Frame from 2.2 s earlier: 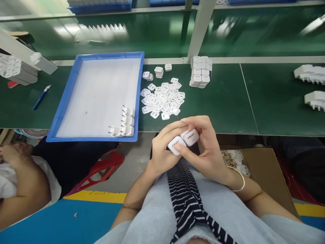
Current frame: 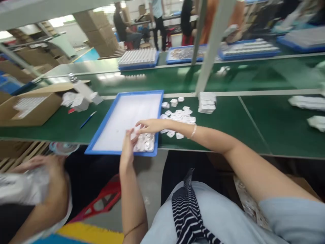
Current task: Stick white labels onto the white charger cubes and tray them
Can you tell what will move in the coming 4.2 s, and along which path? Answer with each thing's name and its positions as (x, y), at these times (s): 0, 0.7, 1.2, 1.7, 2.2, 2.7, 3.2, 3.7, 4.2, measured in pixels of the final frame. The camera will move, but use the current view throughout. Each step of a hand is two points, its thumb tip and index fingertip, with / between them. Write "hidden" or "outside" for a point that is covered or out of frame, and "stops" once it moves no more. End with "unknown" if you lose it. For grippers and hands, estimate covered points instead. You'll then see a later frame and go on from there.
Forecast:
pair of white charger cubes: (136, 134) (146, 130) stops
pair of white charger cubes: (317, 123) outside (222, 135) (191, 146) (190, 141) (189, 147) (192, 148) stops
white printed label: hidden hidden hidden hidden hidden (198, 138) (202, 140) (215, 134) (203, 144)
right hand: (131, 128)/(135, 128) (322, 99)/(322, 98) (216, 141)/(227, 125) (191, 155)/(195, 135) (192, 154)/(196, 133) (201, 145)/(201, 136) (206, 141)/(198, 136) (219, 135)/(218, 136) (206, 143)/(203, 141)

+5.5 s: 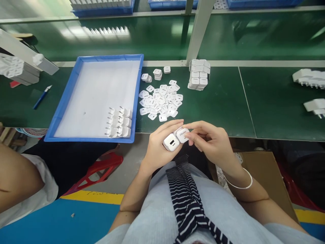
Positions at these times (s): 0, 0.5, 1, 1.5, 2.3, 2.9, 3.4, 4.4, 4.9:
pair of white charger cubes: (177, 139) (177, 140) (177, 140) (174, 140) (167, 141) (158, 144) (158, 141) (173, 132) (181, 140)
white printed label: (183, 135) (183, 136) (183, 136) (180, 136) (172, 138) (163, 141) (164, 138) (177, 129) (188, 138)
white printed label: hidden hidden hidden hidden hidden (173, 111) (170, 125) (184, 122) (191, 125)
left hand: (184, 141)/(187, 126) (183, 142)/(188, 127) (182, 142)/(187, 128) (187, 145)/(187, 129) (178, 147)/(176, 132) (167, 149)/(166, 136) (169, 148)/(168, 132) (183, 141)/(183, 124) (191, 147)/(192, 132)
right hand: (186, 134)/(182, 131) (183, 136)/(192, 131) (182, 136)/(195, 132) (178, 137)/(188, 131) (173, 145)/(177, 133) (173, 114)/(174, 110) (168, 126)/(167, 127) (187, 124)/(189, 126) (197, 124)/(198, 129)

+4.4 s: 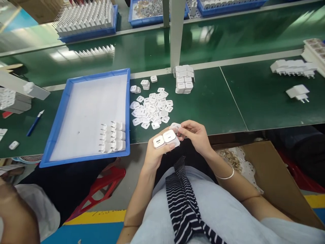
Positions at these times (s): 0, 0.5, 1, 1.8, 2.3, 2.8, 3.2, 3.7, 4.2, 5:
pair of white charger cubes: (166, 140) (175, 146) (173, 150) (173, 151) (174, 152) (175, 153) (175, 152) (168, 152) (167, 153) (165, 144)
white printed label: (169, 136) (181, 143) hidden hidden hidden hidden hidden (174, 148) (173, 150) (166, 137)
white printed label: (176, 127) (181, 130) (168, 152) (168, 154) (170, 155) (171, 154) (172, 154) (163, 154) (162, 156) (163, 150)
left hand: (177, 147)/(175, 130) (185, 152)/(184, 137) (184, 154)/(183, 143) (182, 155)/(181, 146) (183, 155)/(183, 148) (184, 154)/(182, 152) (184, 153)/(184, 150) (182, 157)/(179, 143) (181, 158)/(178, 140) (168, 145)/(166, 130)
right hand: (178, 129)/(181, 131) (187, 129)/(189, 133) (171, 150)/(176, 152) (169, 152)/(175, 153) (169, 154)/(176, 153) (170, 154)/(178, 152) (172, 151)/(181, 151) (170, 156)/(164, 151) (172, 154)/(163, 148) (166, 155)/(163, 148)

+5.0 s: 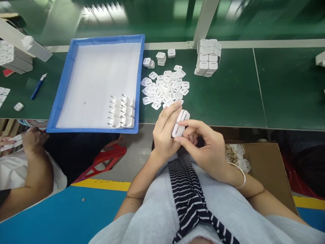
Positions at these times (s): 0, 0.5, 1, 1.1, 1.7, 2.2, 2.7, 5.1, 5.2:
pair of white charger cubes: (180, 124) (177, 123) (176, 123) (176, 123) (176, 125) (176, 127) (171, 131) (127, 83) (127, 83)
pair of white charger cubes: hidden hidden hidden hidden hidden hidden hidden (307, 84) (298, 86)
white printed label: (183, 117) (179, 115) (178, 116) (178, 116) (182, 119) (182, 121) (176, 125) hidden hidden
white printed label: (178, 131) (175, 129) (174, 130) (174, 130) (171, 131) (170, 133) (165, 137) hidden hidden
left hand: (184, 126)/(185, 108) (180, 123)/(181, 107) (177, 121)/(179, 108) (178, 122)/(179, 108) (186, 125)/(183, 108) (186, 126)/(183, 109) (184, 131)/(179, 115) unknown
right hand: (179, 136)/(179, 128) (174, 134)/(177, 125) (175, 127)/(175, 125) (176, 127)/(175, 125) (178, 128)/(191, 103) (173, 132)/(181, 108) (181, 116)/(168, 124) (307, 76)/outside (296, 82)/outside

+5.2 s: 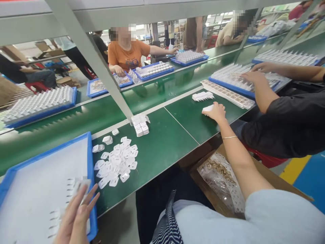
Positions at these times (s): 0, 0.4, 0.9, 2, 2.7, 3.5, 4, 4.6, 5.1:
pair of white charger cubes: (207, 109) (187, 125) (175, 132) (133, 189) (136, 207) (140, 210) (140, 212) (134, 213) (135, 212)
pair of white charger cubes: hidden (190, 120) (180, 124) (182, 128) stops
white printed label: hidden hidden hidden hidden (144, 190) (141, 202) (142, 203) (136, 204) (138, 204)
left hand: (92, 201)/(88, 186) (112, 195)/(111, 182) (112, 202)/(111, 189) (145, 187)/(139, 174) (149, 204)/(138, 185) (148, 206)/(139, 189) (148, 208)/(140, 190) (148, 209)/(138, 190) (144, 211)/(137, 196)
right hand: (200, 112)/(213, 104) (184, 129)/(189, 121) (172, 137)/(177, 127) (152, 187)/(143, 178) (149, 189)/(137, 182) (144, 202)/(136, 194) (141, 207)/(143, 186) (134, 210)/(135, 183) (138, 167)/(142, 160)

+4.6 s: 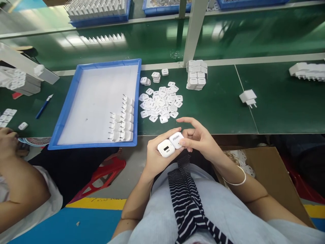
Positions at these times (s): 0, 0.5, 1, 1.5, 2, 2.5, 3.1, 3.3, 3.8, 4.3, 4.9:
pair of white charger cubes: (171, 144) (163, 144) (161, 144) (171, 136) (181, 135) (181, 137) (177, 138) (176, 139) (176, 138) (176, 139) (178, 138)
white printed label: (177, 140) (167, 140) (166, 142) (177, 132) (186, 131) (186, 131) (181, 133) (180, 133) (180, 132) (180, 133) (183, 132)
white printed label: hidden hidden (177, 108) (183, 123) (205, 120) (182, 141) (176, 142) stops
left hand: (184, 149)/(180, 130) (171, 148)/(168, 135) (171, 149)/(168, 136) (184, 141)/(180, 127) (190, 139)/(190, 126) (189, 138)/(189, 125) (183, 139)/(183, 127) (182, 139)/(183, 128) (183, 139)/(182, 127) (182, 139)/(183, 128) (189, 140)/(188, 128)
right hand: (177, 143)/(177, 124) (173, 114)/(178, 110) (177, 109)/(179, 114) (183, 125)/(184, 127) (207, 122)/(208, 117) (185, 141)/(182, 135) (178, 143)/(179, 136) (176, 143)/(181, 139) (176, 142)/(184, 140) (175, 143)/(185, 141) (181, 136)/(189, 137)

